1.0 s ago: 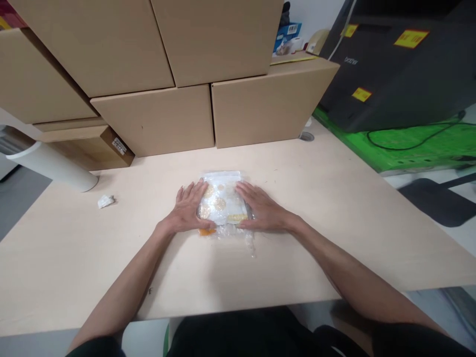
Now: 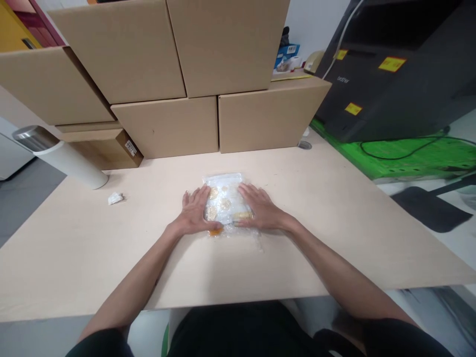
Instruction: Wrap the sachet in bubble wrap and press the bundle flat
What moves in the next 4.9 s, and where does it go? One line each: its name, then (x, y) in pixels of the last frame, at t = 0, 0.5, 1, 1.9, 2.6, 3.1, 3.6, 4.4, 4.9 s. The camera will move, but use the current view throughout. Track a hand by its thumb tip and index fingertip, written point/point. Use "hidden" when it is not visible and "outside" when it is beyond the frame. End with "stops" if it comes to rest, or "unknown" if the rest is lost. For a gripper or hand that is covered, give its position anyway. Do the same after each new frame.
white sachet with yellow circles: (227, 200) (226, 201) (227, 202) (231, 208) (226, 212) (244, 221) (214, 216) (218, 212) (219, 214)
clear bubble wrap sheet: (228, 205) (226, 206) (228, 206) (234, 212) (227, 205) (248, 222) (245, 209) (235, 202) (233, 205)
left hand: (221, 226)/(211, 187) (219, 225)/(212, 187) (219, 217)/(208, 183) (204, 187)/(205, 198) (201, 184)/(201, 172) (240, 216)/(229, 185) (195, 217)/(195, 193) (149, 232)/(145, 233) (197, 220)/(194, 226)
right hand: (235, 224)/(235, 186) (234, 223)/(236, 189) (240, 225)/(239, 190) (253, 205)/(246, 190) (252, 192)/(242, 191) (243, 213)/(247, 212) (256, 202)/(260, 201) (272, 192)/(275, 190) (271, 196)/(274, 193)

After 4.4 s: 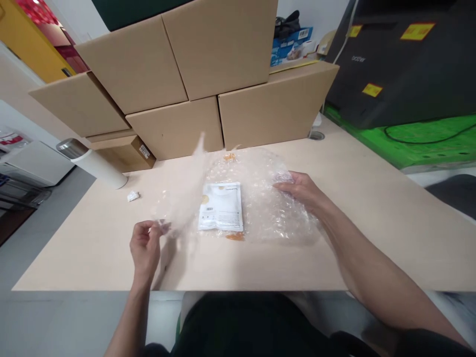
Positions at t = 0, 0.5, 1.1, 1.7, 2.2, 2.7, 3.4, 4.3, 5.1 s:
white sachet with yellow circles: (221, 206) (222, 208) (184, 212) (186, 212) (178, 212) (214, 198) (218, 206) (256, 187) (231, 198)
clear bubble wrap sheet: (237, 196) (235, 200) (235, 201) (231, 203) (230, 201) (233, 191) (237, 188) (256, 179) (234, 202)
left hand: (159, 223)/(157, 224) (202, 214)/(199, 219) (166, 218)/(164, 227) (167, 218)/(165, 215) (165, 213)/(163, 214) (221, 204)/(226, 205) (195, 194)/(194, 189) (272, 205)/(271, 190) (218, 186)/(200, 178)
right hand: (273, 186)/(277, 184) (273, 189)/(277, 187) (274, 192)/(280, 191) (261, 182)/(264, 171) (177, 219)/(179, 215) (221, 196)/(215, 204) (219, 191)/(218, 195) (260, 178)/(268, 179) (238, 180)/(242, 176)

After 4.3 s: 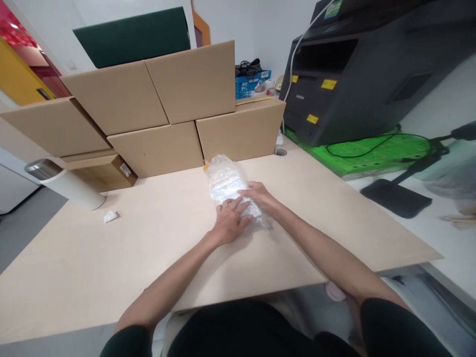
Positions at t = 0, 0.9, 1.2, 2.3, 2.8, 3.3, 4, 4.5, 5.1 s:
white sachet with yellow circles: (234, 199) (212, 211) (211, 211) (210, 209) (211, 209) stops
clear bubble wrap sheet: (233, 192) (215, 215) (214, 216) (213, 216) (213, 214) (214, 215) (214, 214) stops
left hand: (248, 215)/(247, 201) (199, 201)/(183, 194) (202, 208)/(196, 196) (207, 228)/(193, 198) (211, 228)/(193, 197) (213, 232)/(200, 200) (209, 236)/(199, 200) (207, 234)/(195, 197) (203, 226)/(195, 199)
right hand: (236, 191)/(244, 192) (218, 194)/(222, 190) (217, 210)/(217, 194) (225, 229)/(222, 193) (223, 226)/(223, 193) unknown

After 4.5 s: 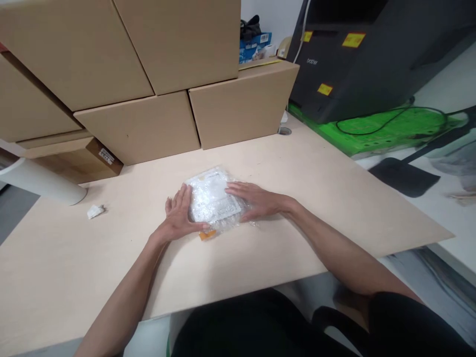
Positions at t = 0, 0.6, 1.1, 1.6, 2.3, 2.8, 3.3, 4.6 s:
left hand: (208, 225)/(191, 185) (202, 217)/(192, 187) (207, 218)/(195, 188) (204, 205)/(183, 180) (208, 210)/(197, 196) (214, 209)/(188, 188) (215, 232)/(200, 186) (224, 226)/(235, 214)
right hand: (240, 223)/(224, 191) (240, 192)/(233, 187) (233, 200)/(233, 197) (231, 201)/(230, 192) (229, 201)/(229, 178) (225, 200)/(230, 182) (234, 224)/(221, 189) (239, 192)/(232, 185)

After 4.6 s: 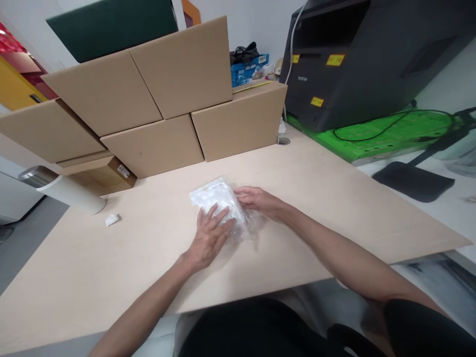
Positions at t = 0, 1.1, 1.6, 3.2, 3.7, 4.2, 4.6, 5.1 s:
white sachet with yellow circles: (218, 204) (168, 220) (184, 222) (161, 241) (153, 244) (189, 217) (189, 216) (198, 212)
clear bubble wrap sheet: (222, 209) (188, 211) (208, 200) (207, 212) (203, 215) (210, 205) (211, 203) (217, 200)
left hand: (224, 232)/(234, 220) (151, 240)/(126, 228) (179, 255)/(178, 247) (139, 257)/(140, 264) (136, 252)/(132, 252) (196, 222)/(202, 217) (200, 227)/(200, 219) (187, 217)/(188, 205)
right hand: (237, 200)/(232, 194) (234, 202)/(232, 200) (245, 187)/(246, 171) (242, 192)/(239, 180) (148, 268)/(147, 252) (200, 216)/(192, 225) (192, 220)/(192, 223) (199, 207)/(194, 207)

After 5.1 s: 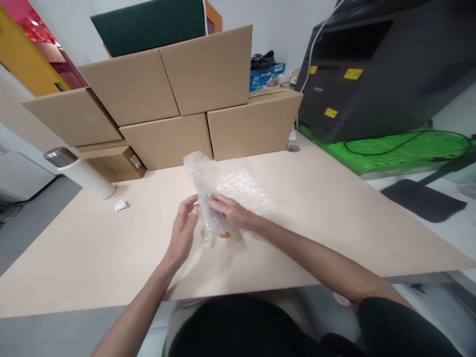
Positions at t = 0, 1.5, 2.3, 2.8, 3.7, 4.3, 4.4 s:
white sachet with yellow circles: (206, 204) (236, 192) (228, 201) (227, 201) (226, 197) stops
clear bubble wrap sheet: (225, 195) (235, 184) (232, 208) (230, 206) (228, 203) stops
left hand: (196, 207)/(197, 197) (256, 215)/(255, 200) (212, 191)/(207, 186) (214, 193)/(206, 184) (222, 205)/(210, 183) (226, 217)/(212, 184) (226, 217)/(212, 184)
right hand: (207, 200)/(202, 200) (234, 179)/(239, 178) (229, 172)/(236, 179) (230, 201)/(232, 179) (236, 214)/(233, 192) (245, 219)/(241, 189) (249, 214)/(247, 192)

